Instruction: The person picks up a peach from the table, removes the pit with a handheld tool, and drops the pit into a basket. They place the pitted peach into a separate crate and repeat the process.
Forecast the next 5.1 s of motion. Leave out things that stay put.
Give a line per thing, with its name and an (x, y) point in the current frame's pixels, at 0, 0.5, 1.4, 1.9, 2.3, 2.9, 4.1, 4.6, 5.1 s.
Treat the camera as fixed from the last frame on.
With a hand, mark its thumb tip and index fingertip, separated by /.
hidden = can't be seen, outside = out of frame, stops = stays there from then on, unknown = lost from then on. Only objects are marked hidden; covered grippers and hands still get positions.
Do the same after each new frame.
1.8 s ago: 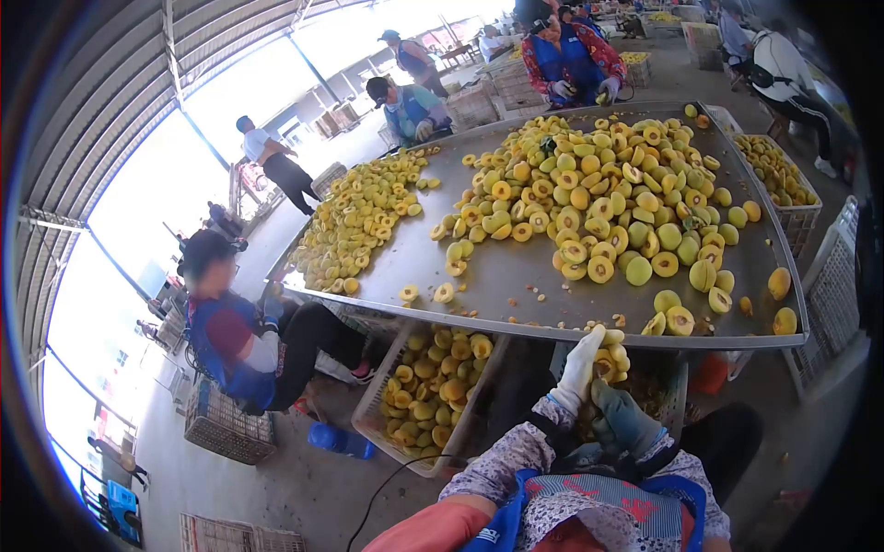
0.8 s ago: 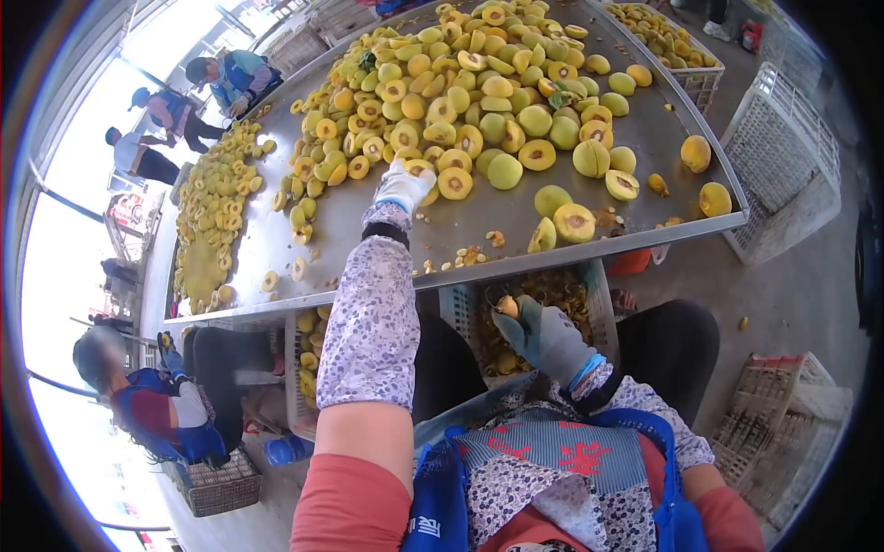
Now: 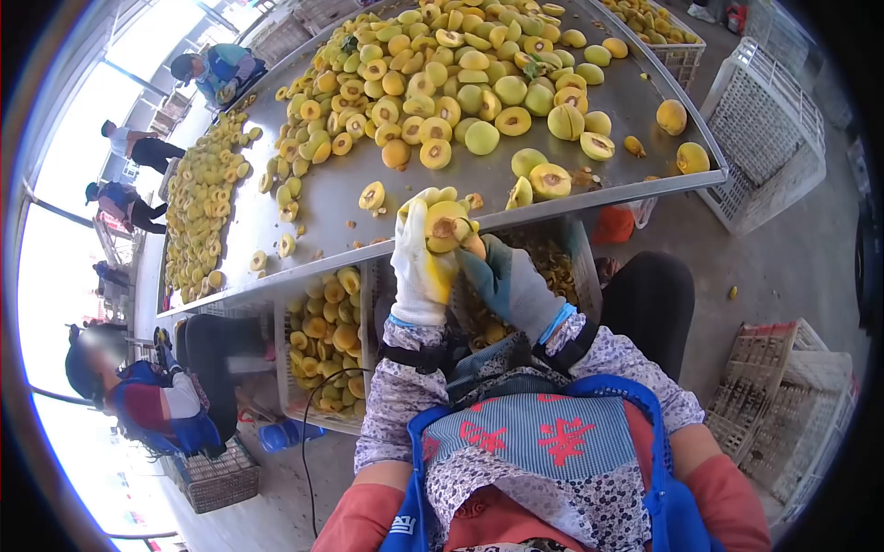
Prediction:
pitting tool with wooden handle: (472, 246) (471, 261) (462, 284) (462, 296) (487, 261) (497, 249) (474, 270) (481, 278) (484, 273)
yellow peach half: (445, 225) (459, 243) (463, 260) (416, 249) (280, 254) hidden hidden hidden hidden
yellow peach half: (372, 196) (372, 196) (372, 196) (372, 196) (372, 196) (377, 179) (461, 256) (473, 263) (477, 258)
left hand: (455, 224)/(439, 197) (450, 226)/(444, 208) (459, 227)/(483, 244) (385, 219)/(404, 220) (303, 251)/(289, 253) (396, 178)/(389, 173) (428, 225)/(468, 221) (454, 225)/(481, 231) (466, 236)/(485, 231)
right hand: (461, 265)/(464, 250) (462, 261)/(459, 277) (462, 287)/(473, 327) (459, 314)/(465, 326) (491, 283)/(509, 275) (494, 269)/(506, 264) (466, 276)/(473, 281) (470, 292)/(486, 285) (470, 282)/(471, 287)

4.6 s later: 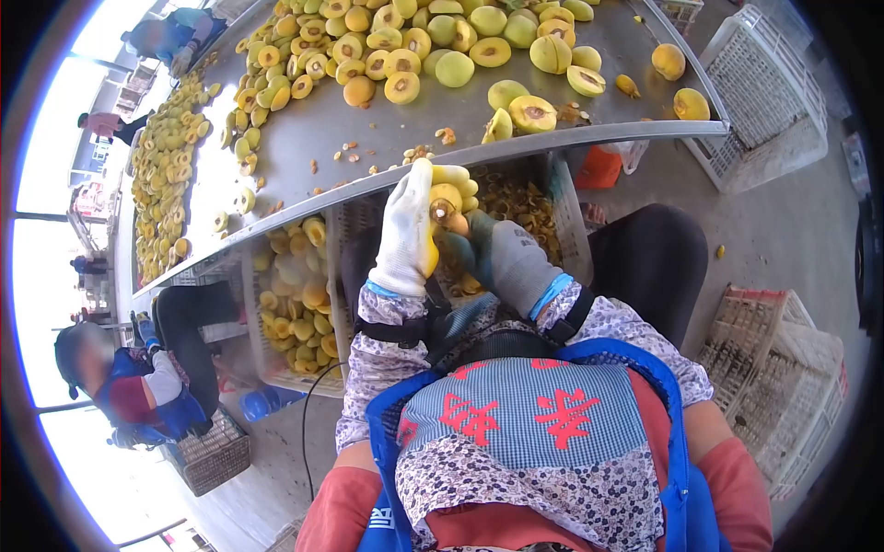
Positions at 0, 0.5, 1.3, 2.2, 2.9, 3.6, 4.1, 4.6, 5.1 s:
pitting tool with wooden handle: (454, 222) (458, 216) (456, 230) (466, 196) (472, 221) (455, 204) (448, 223) (449, 220) (442, 220)
yellow peach half: (443, 204) (448, 199) (453, 204) (244, 259) hidden hidden hidden hidden hidden
yellow peach half: (402, 87) (402, 87) (402, 87) (402, 87) (374, 88) (432, 186) (436, 201) stops
left hand: (421, 161)/(453, 167) (435, 173)/(458, 167) (431, 159)/(465, 171) (257, 240)/(256, 241) (390, 81)/(389, 86) (441, 180)/(433, 151) (399, 165)/(433, 163) (421, 163)/(462, 179) (416, 161)/(452, 177)
right hand: (442, 239)/(460, 230) (442, 227)/(444, 233) (442, 230)/(459, 278) (468, 215)/(487, 214) (470, 214)/(467, 261) (440, 222)/(451, 217) (437, 237)/(436, 240) (442, 218)/(454, 268) (445, 220)/(456, 272)

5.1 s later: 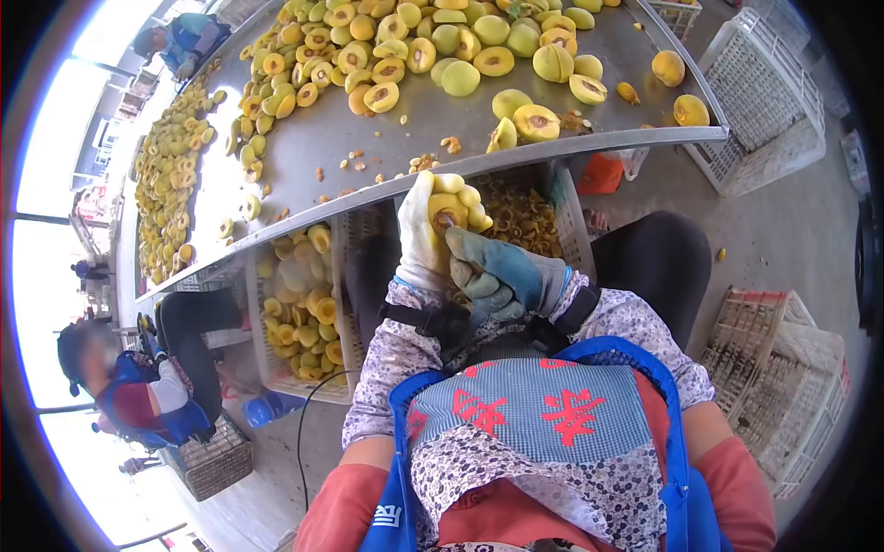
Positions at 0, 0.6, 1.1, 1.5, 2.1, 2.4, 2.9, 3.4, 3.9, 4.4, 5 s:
pitting tool with wooden handle: (449, 228) (483, 226) (466, 214) (473, 183) (463, 211) (462, 221) (446, 246) (491, 218) (511, 189) (480, 193) (479, 207)
yellow peach half: (446, 214) (305, 247) hidden hidden hidden hidden hidden hidden hidden hidden hidden
yellow peach half: (381, 97) (381, 97) (385, 83) (436, 155) (453, 189) (457, 191) (412, 196) (328, 161) hidden hidden hidden
yellow-green peach half: (503, 135) (503, 135) (503, 135) (503, 135) (503, 135) (503, 135) (503, 135) (503, 135) (467, 123) (453, 174) (466, 188)
left hand: (424, 170)/(458, 185) (284, 220)/(300, 213) (393, 87)/(372, 78) (422, 132)/(432, 135) (418, 164)/(447, 154) (428, 158)/(466, 172) (375, 165)/(401, 165) (352, 157)/(337, 150) (465, 109)/(473, 99) (418, 139)/(470, 138) (428, 154)/(476, 155)
right hand: (452, 227)/(464, 278) (477, 245)/(493, 240) (462, 230)/(480, 226) (464, 197)/(467, 192) (449, 222)/(459, 230) (450, 224)/(460, 265) (444, 256)/(459, 277) (485, 229)/(502, 226) (506, 203)/(518, 204) (470, 207)/(476, 189) (468, 218)/(477, 218)

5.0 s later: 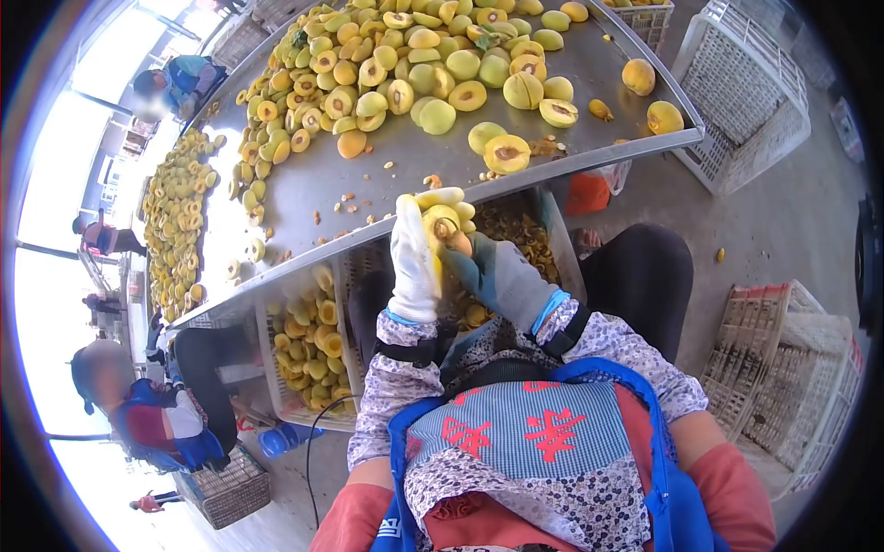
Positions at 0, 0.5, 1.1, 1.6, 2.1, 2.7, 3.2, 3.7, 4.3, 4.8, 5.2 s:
pitting tool with wooden handle: (459, 241) (456, 244) (458, 240) (427, 264) (464, 254) (500, 224) (477, 215) (452, 229) (447, 251) (430, 265) (463, 289)
yellow-green peach half: (441, 226) (439, 228) (431, 214) (435, 241) (278, 308) hidden hidden hidden hidden hidden hidden
large yellow peach half: (506, 153) (506, 153) (506, 153) (506, 153) (506, 153) (513, 151) (433, 177) (429, 218) (431, 231) (423, 242) (341, 273)
left hand: (399, 200)/(447, 195) (424, 210)/(444, 201) (416, 209)/(435, 191) (412, 206)/(448, 228) (267, 288)/(265, 280) (524, 153)/(501, 124) (428, 160)/(430, 151) (436, 205)/(429, 191) (405, 196)/(441, 205) (389, 207)/(421, 209) (298, 258)/(322, 246)
right hand: (447, 253)/(458, 251) (447, 250)/(448, 259) (448, 259)/(439, 266) (431, 266)/(455, 310) (465, 270)/(482, 266) (499, 239)/(514, 236) (472, 232)/(476, 227) (442, 246)/(457, 241) (433, 264)/(439, 276) (427, 274)/(448, 305) (460, 304)/(474, 291)

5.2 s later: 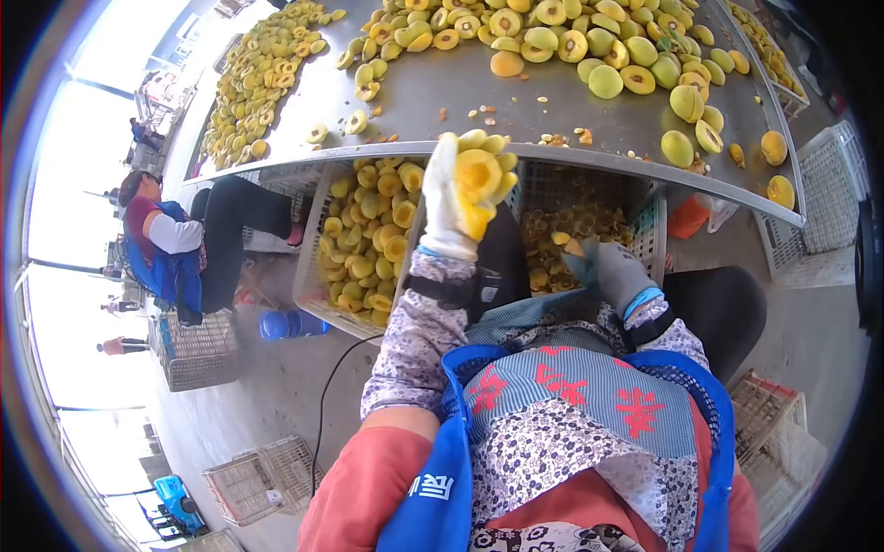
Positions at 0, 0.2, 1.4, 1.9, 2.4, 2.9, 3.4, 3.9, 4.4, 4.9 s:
pitting tool with wooden handle: (570, 246) (579, 236) hidden (576, 235) (562, 219) (614, 175) (606, 157) (639, 157) (616, 157) (585, 177)
large yellow peach half: (477, 174) (381, 223) hidden hidden hidden hidden hidden hidden hidden hidden
large yellow peach half: hidden hidden hidden hidden hidden hidden (561, 30) (545, 66) (581, 129) (583, 152)
yellow peach half with pit: hidden hidden hidden hidden hidden hidden (573, 78) (589, 134) stops
left hand: (440, 137)/(468, 138) (376, 195)/(375, 187) (351, 268)/(325, 275) (387, 182)/(368, 166) (358, 182)/(346, 172) outside (572, 42)/(566, 19) (548, 90)/(556, 64) (592, 130)/(577, 92) (607, 142)/(584, 115)
right hand: (564, 258)/(576, 253) (570, 250)/(584, 250) (581, 246)/(587, 233) (568, 241)/(578, 242) (553, 228)/(567, 230) (602, 184)/(603, 187) (594, 165)/(593, 170) (618, 155)/(611, 165) (603, 157)/(588, 165) (577, 187)/(581, 183)

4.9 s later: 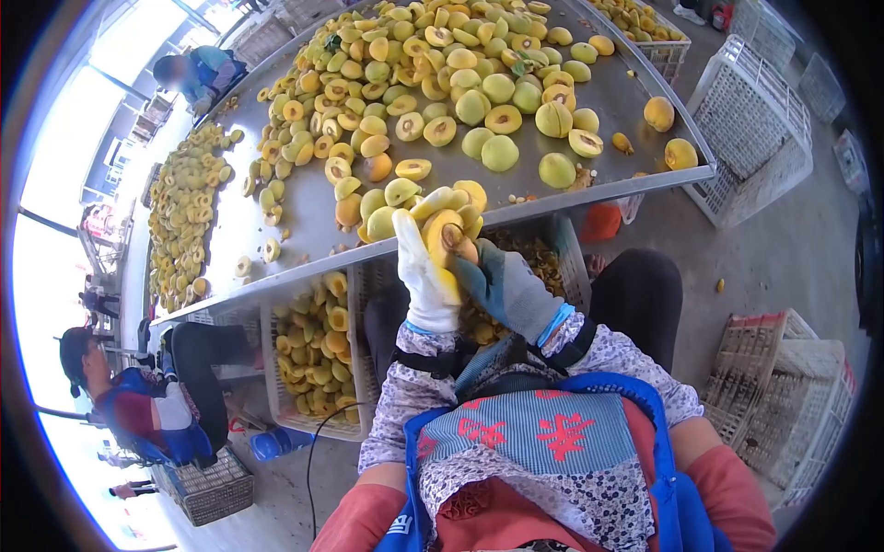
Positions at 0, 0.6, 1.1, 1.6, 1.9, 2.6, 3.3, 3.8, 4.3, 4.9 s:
pitting tool with wooden handle: (464, 248) (464, 264) (471, 258) (478, 261) (474, 266) (468, 275) (453, 286) (476, 265) (471, 236) (471, 256)
large yellow peach half: (443, 236) (449, 245) (452, 241) (456, 246) (458, 248) (457, 254) (412, 263) hidden hidden hidden
yellow peach half: (414, 212) (414, 212) (414, 212) (414, 212) (414, 212) (414, 212) (414, 212) (414, 212) (420, 200) (452, 243)
left hand: (461, 218)/(435, 200) (414, 218)/(447, 210) (447, 225)/(445, 195) (452, 229)/(438, 200) (457, 235)/(440, 207) (431, 221)/(459, 219) (379, 233)/(407, 229) (362, 210)/(342, 198) (421, 199)/(415, 171) (442, 227)/(458, 209)
right hand: (456, 264)/(465, 253) (453, 275)/(451, 280) (463, 271)/(463, 273) (466, 273)/(467, 274) (464, 277)/(460, 284) (460, 275)/(464, 303) (463, 286)/(470, 325) (473, 266)/(473, 302) (465, 248)/(463, 250) (457, 275)/(457, 262)

